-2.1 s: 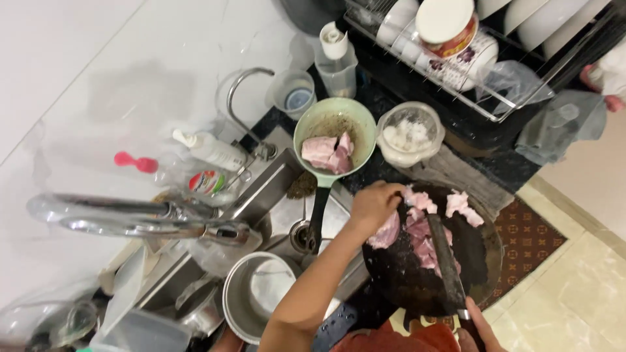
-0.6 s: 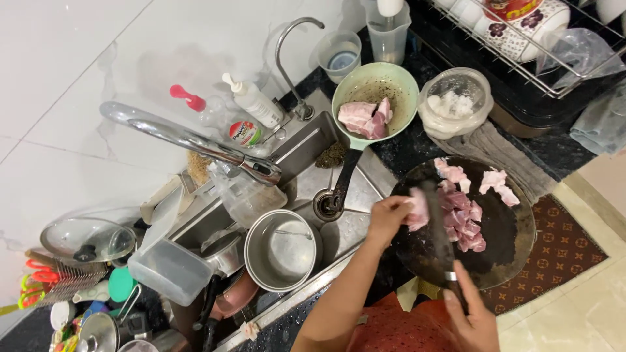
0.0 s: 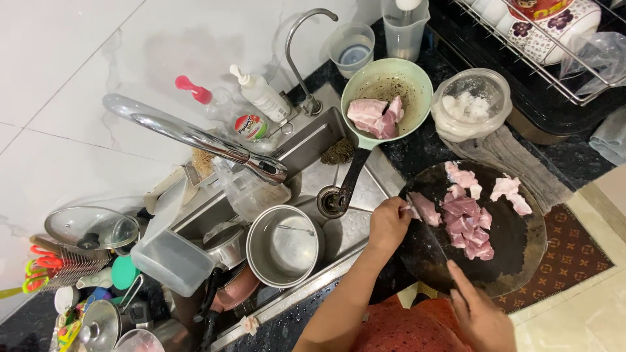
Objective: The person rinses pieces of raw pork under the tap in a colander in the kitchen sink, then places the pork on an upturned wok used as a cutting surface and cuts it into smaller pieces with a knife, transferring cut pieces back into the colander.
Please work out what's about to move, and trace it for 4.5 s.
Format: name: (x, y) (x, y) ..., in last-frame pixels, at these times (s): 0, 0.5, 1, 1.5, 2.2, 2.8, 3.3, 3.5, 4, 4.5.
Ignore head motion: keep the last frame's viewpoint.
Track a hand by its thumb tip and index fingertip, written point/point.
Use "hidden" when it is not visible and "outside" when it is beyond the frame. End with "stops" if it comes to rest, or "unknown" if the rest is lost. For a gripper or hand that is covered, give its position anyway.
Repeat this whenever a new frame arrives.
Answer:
kitchen knife with dark handle: (437, 246) (426, 232) (433, 238) (460, 278) (477, 280) (470, 272) (468, 270) (468, 270) (451, 266) (434, 262)
pink raw pork piece: (424, 208) (416, 209) (419, 208) (428, 220) (428, 220) (414, 219) (402, 224) (403, 224) (406, 227) (398, 229)
small pale pork fat scrap: hidden hidden (409, 219) (407, 190) (469, 176) hidden hidden hidden hidden hidden
left hand: (409, 211)/(404, 206) (403, 218)/(402, 214) (403, 224)/(401, 221) (406, 193)/(403, 188) (454, 189)/(458, 182) (403, 207)/(417, 203) (398, 206)/(416, 218) (392, 202)/(418, 217) (405, 217)/(401, 210) (394, 226)/(392, 220)
right hand: (451, 292)/(454, 262) (449, 270)/(442, 236) (454, 282)/(449, 248) (491, 342)/(487, 303) (499, 340)/(507, 312) (483, 324)/(491, 294) (481, 322)/(490, 291) (479, 322)/(488, 290) (463, 312)/(470, 278) (452, 308)/(455, 272)

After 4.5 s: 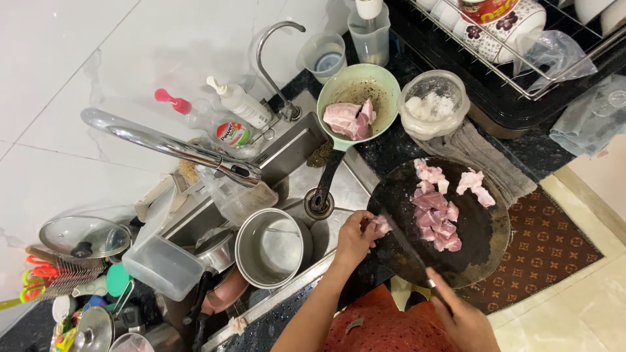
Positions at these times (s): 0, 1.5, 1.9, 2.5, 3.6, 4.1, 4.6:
kitchen knife with dark handle: (415, 258) (399, 239) (443, 258) (414, 257) (436, 239) (459, 254) (470, 260)
left hand: (374, 224)/(373, 219) (384, 233)/(381, 227) (375, 224)/(378, 218) (382, 225)/(376, 221) (366, 224)/(368, 212) (404, 230)/(400, 226) (405, 218)/(410, 217)
right hand: (433, 302)/(434, 267) (417, 284)/(411, 254) (449, 299)/(456, 267) (433, 304)/(429, 270) (447, 286)/(453, 254) (470, 305)/(478, 273) (475, 313)/(487, 284)

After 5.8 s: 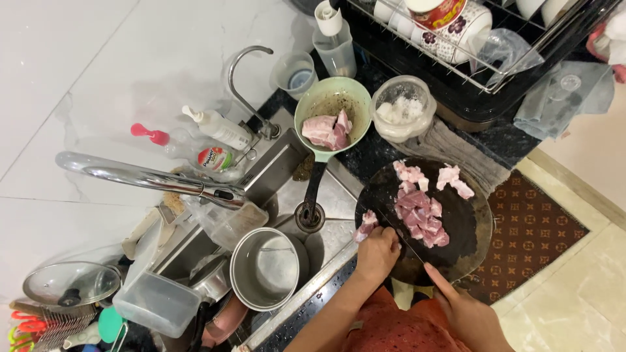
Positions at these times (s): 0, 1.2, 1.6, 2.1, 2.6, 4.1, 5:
kitchen knife with dark handle: (410, 248) (422, 261) (407, 260) (405, 256) (411, 257) (409, 260) (414, 256)
left hand: (394, 242)/(392, 240) (367, 226)/(358, 219) (369, 226)/(368, 225) (365, 232)/(363, 222) (357, 226)/(360, 214) (367, 237)/(370, 225) (365, 227)/(362, 223)
right hand: (440, 301)/(434, 268) (441, 308)/(443, 273) (429, 299)/(428, 265) (424, 300)/(423, 266) (427, 298)/(425, 266) (426, 302)/(423, 268) (428, 304)/(431, 270)

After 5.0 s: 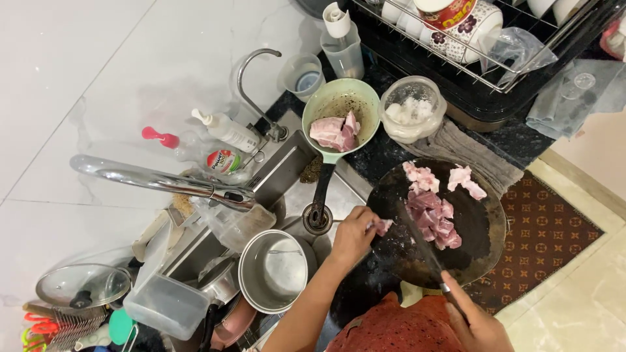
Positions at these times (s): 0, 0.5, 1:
kitchen knife with dark handle: (428, 257) (406, 264) (407, 246)
right hand: (444, 306)/(446, 271) (436, 316)/(425, 280) (434, 289)/(415, 258)

